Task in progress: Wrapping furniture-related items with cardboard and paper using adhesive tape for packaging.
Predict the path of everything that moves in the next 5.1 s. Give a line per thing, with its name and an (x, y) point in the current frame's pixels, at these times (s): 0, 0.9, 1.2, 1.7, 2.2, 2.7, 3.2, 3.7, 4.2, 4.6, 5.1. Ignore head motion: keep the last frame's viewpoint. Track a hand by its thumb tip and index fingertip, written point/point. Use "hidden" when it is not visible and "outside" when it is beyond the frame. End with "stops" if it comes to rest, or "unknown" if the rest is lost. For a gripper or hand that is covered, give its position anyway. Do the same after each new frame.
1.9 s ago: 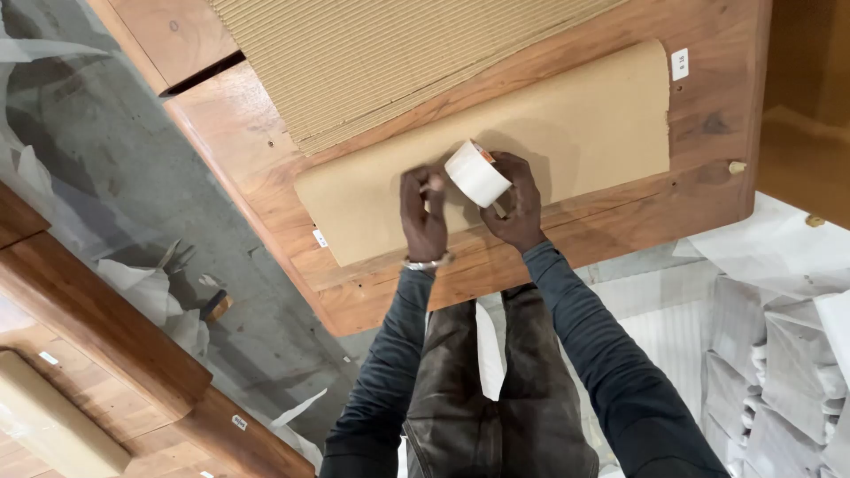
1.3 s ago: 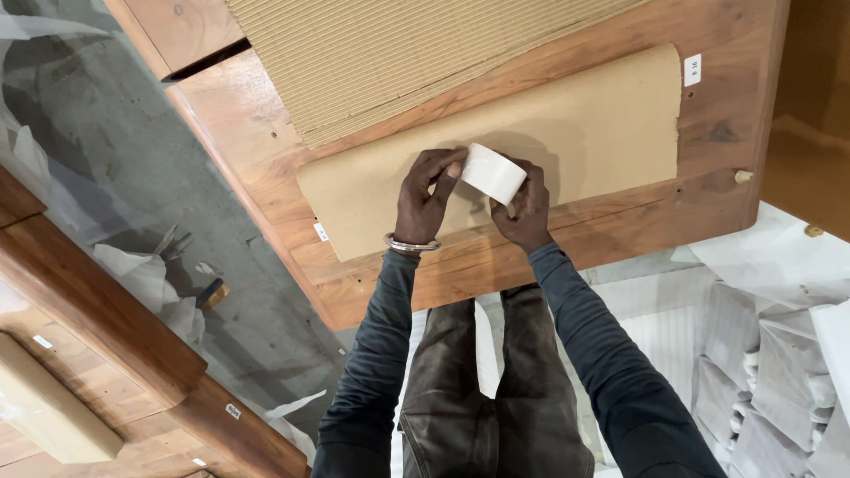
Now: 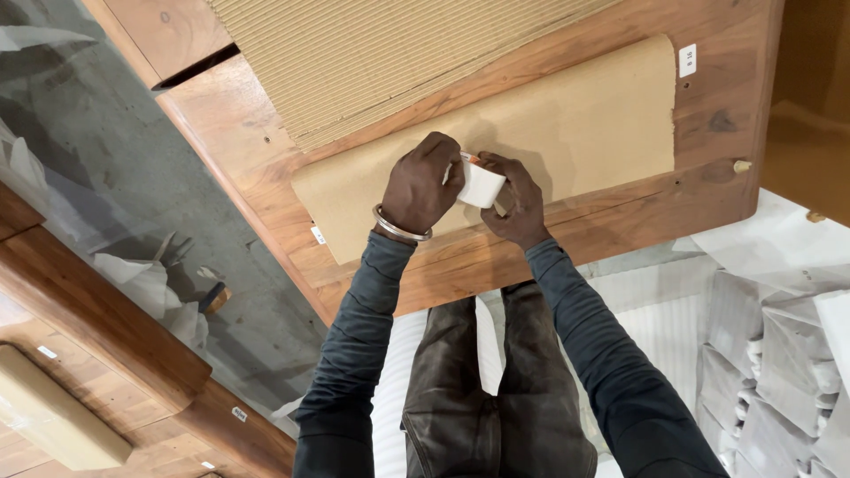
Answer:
left hand: (456, 168)/(455, 158) (451, 194)/(454, 192) (458, 196)/(461, 180) (453, 193)/(451, 188) (446, 200)/(447, 192) (456, 208)/(454, 191) (440, 191)/(435, 198) (443, 201)/(446, 188) (463, 152)/(457, 150) (459, 108)/(449, 112) (465, 93)/(452, 95)
right hand: (484, 197)/(488, 164) (496, 180)/(490, 173) (500, 175)/(493, 171) (504, 179)/(494, 173) (501, 178)/(495, 174) (502, 179)/(496, 174) (498, 184)/(493, 177) (495, 176)/(496, 174) (472, 216)/(488, 171) (479, 218)/(494, 189) (480, 205)/(495, 195)

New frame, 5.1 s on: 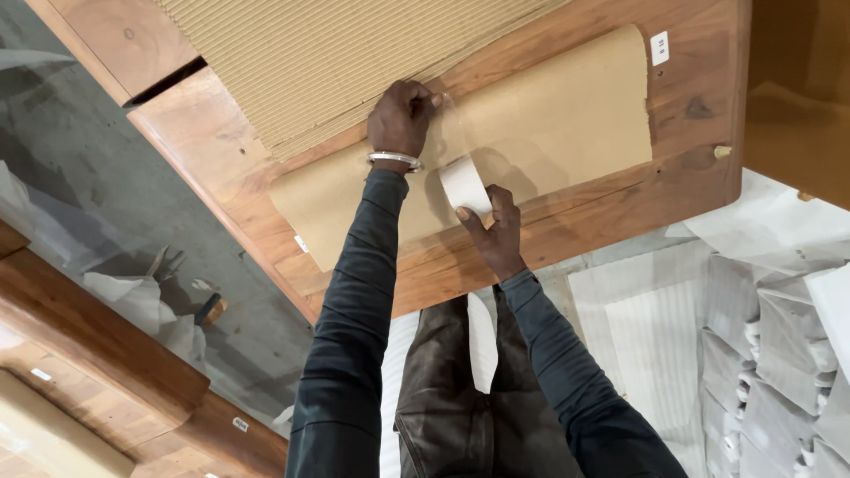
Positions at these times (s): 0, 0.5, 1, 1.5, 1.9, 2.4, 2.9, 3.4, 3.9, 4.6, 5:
roll of clear packing tape: (465, 189) (465, 190) (471, 189) (480, 247) (494, 254) (503, 236) (562, 248) (482, 227) (499, 227) (494, 222) (441, 150)
long cardboard-wrapped package: (470, 142) (470, 142) (470, 142) (470, 142) (471, 147) (473, 153) (501, 180) (449, 169) (454, 156) (451, 137) (483, 221)
left hand: (438, 96)/(425, 99) (455, 108)/(453, 100) (467, 249)/(463, 240) (460, 221)/(464, 218) (462, 216)/(466, 215) (360, 259)/(333, 253) (388, 311)/(375, 309) (418, 267)/(401, 248) (422, 222)/(410, 201) (479, 179)/(420, 155) (492, 261)/(466, 236)
right hand: (459, 209)/(475, 198) (458, 209)/(473, 200) (467, 213)/(476, 195) (472, 248)/(478, 240) (475, 232)/(479, 233) (477, 217)/(482, 212) (529, 231)/(529, 222) (438, 205)/(451, 205) (481, 210)/(484, 207) (509, 249)/(505, 242) (465, 197)/(469, 172)

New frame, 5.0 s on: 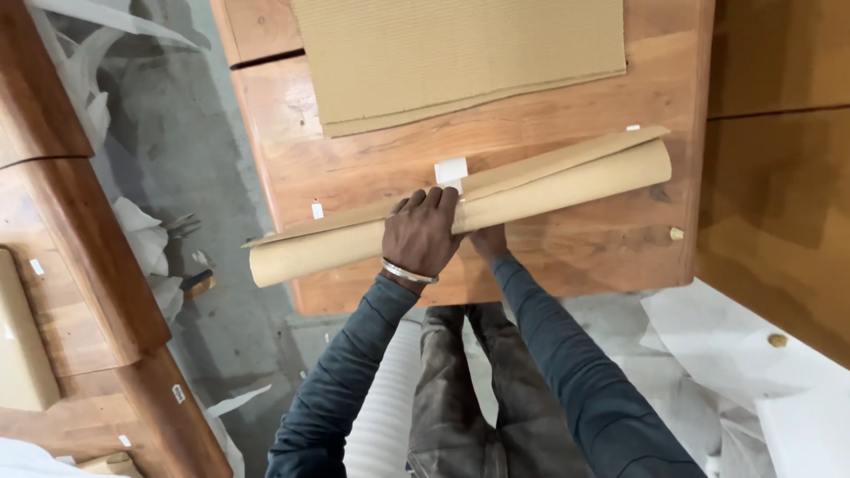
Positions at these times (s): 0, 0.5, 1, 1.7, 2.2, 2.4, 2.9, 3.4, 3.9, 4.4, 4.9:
roll of clear packing tape: (453, 174) (456, 197) (457, 190) (458, 271) (468, 268) (471, 267) (472, 269) (490, 244) (470, 154) (514, 210) (490, 136)
long cardboard-wrapped package: (467, 207) (470, 255) (468, 247) (449, 231) (447, 225) (447, 218) (448, 213) (438, 192) (453, 229) (439, 228) (439, 228)
left hand: (466, 228)/(451, 198) (461, 296)/(458, 261) (467, 260)/(457, 237) (421, 237)/(417, 214) (457, 272)/(456, 246) (457, 261)/(458, 240) (477, 240)/(471, 238) (464, 220)/(461, 223) (467, 233)/(470, 230) (470, 244)/(464, 204) (374, 251)/(328, 241)
right hand: (461, 218)/(470, 199) (449, 188)/(461, 154) (429, 166)/(430, 166) (447, 260)/(447, 258) (447, 281)/(457, 253) (459, 277)/(473, 247) (472, 249)/(475, 239) (474, 263)/(469, 255) (456, 163)/(453, 156) (502, 218)/(502, 211) (471, 166)/(473, 127)

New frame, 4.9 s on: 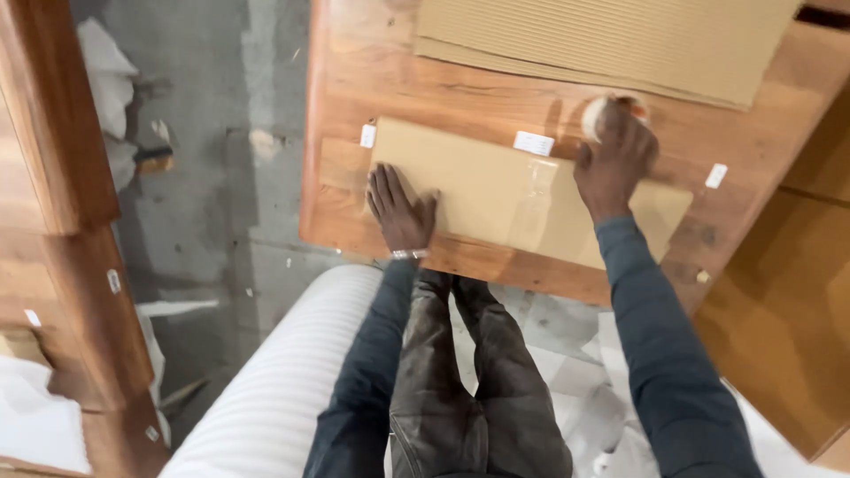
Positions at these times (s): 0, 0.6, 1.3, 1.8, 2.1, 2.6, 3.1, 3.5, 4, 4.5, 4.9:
long cardboard-wrapped package: (529, 202) (486, 195) (492, 188) (492, 231) (504, 195) (485, 204) (494, 200) (498, 198) stops
left hand: (442, 198)/(396, 170) (455, 200)/(394, 162) (448, 203)/(390, 163) (418, 245)/(418, 232) (392, 208)/(442, 177) (406, 203)/(400, 202) (385, 171)/(360, 163) (384, 170)/(375, 166) (386, 169)/(373, 163) (385, 170)/(371, 163) (388, 171)/(368, 169)
right hand: (582, 145)/(614, 104) (450, 186)/(387, 150) (516, 183)/(532, 142) (529, 254)/(527, 214) (522, 241)/(528, 208) (562, 265)/(613, 251) (618, 238)/(626, 230) (627, 234)/(629, 223) stops

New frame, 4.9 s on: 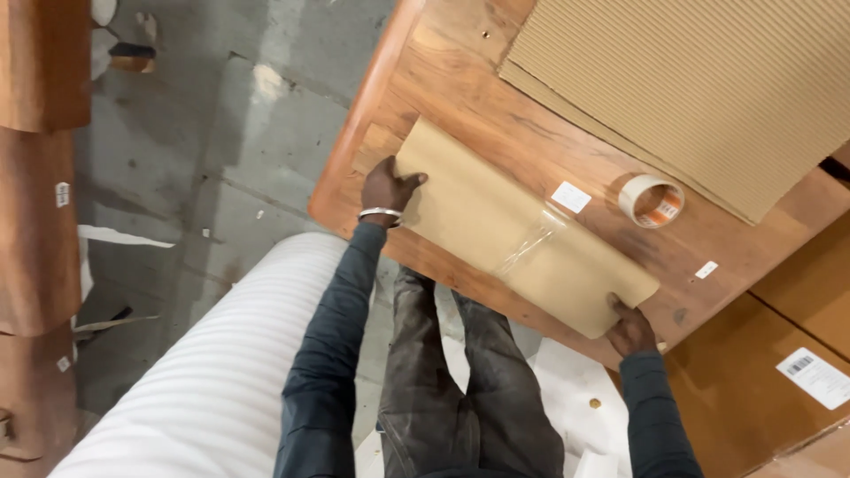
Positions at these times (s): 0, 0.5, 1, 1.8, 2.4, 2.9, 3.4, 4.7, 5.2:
long cardboard-wrapped package: (521, 232) (523, 230) (514, 232) (487, 238) (506, 242) (498, 241) (499, 244) (488, 242) (489, 243)
left hand: (427, 176)/(404, 166) (428, 175)/(405, 170) (450, 210)/(390, 169) (452, 223)/(401, 176) (451, 198)/(417, 175) (449, 194)/(418, 170) (446, 184)/(422, 166) (438, 199)/(397, 198) (434, 197)/(402, 182)
right hand: (615, 296)/(614, 284) (616, 300)/(618, 286) (596, 271)/(634, 249) (449, 210)/(407, 162) (461, 206)/(432, 149) (444, 207)/(420, 168) (435, 197)/(413, 148) (424, 155)/(428, 150) (425, 159)/(430, 155)

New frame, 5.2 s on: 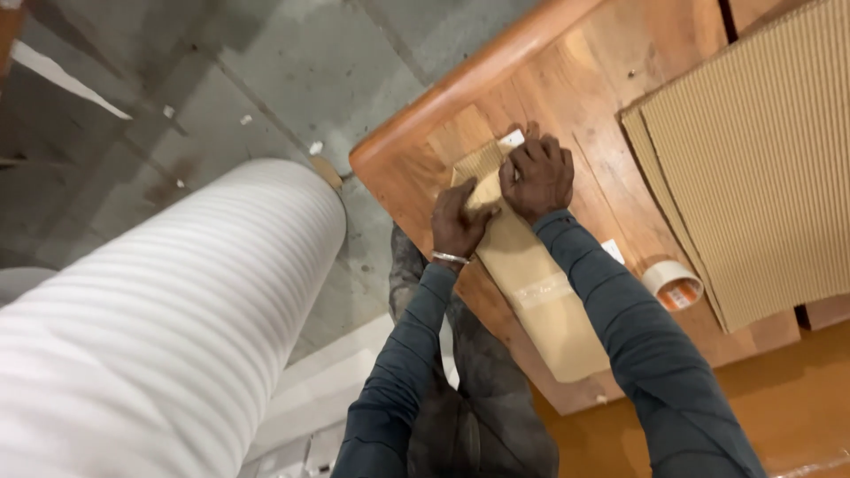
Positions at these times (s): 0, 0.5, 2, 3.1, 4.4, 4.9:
long cardboard-wrapped package: (534, 276) (534, 281) (651, 279) (651, 455) (643, 450) (655, 432)
left hand: (495, 207)/(468, 177) (502, 211)/(496, 162) (509, 213)/(496, 181) (659, 473)/(707, 392) (658, 428)/(663, 378) (678, 447)/(642, 391)
right hand: (506, 166)/(512, 163) (503, 163)/(508, 145) (730, 460)/(796, 448) outside/(779, 453) outside/(799, 465) (747, 446)/(786, 431)

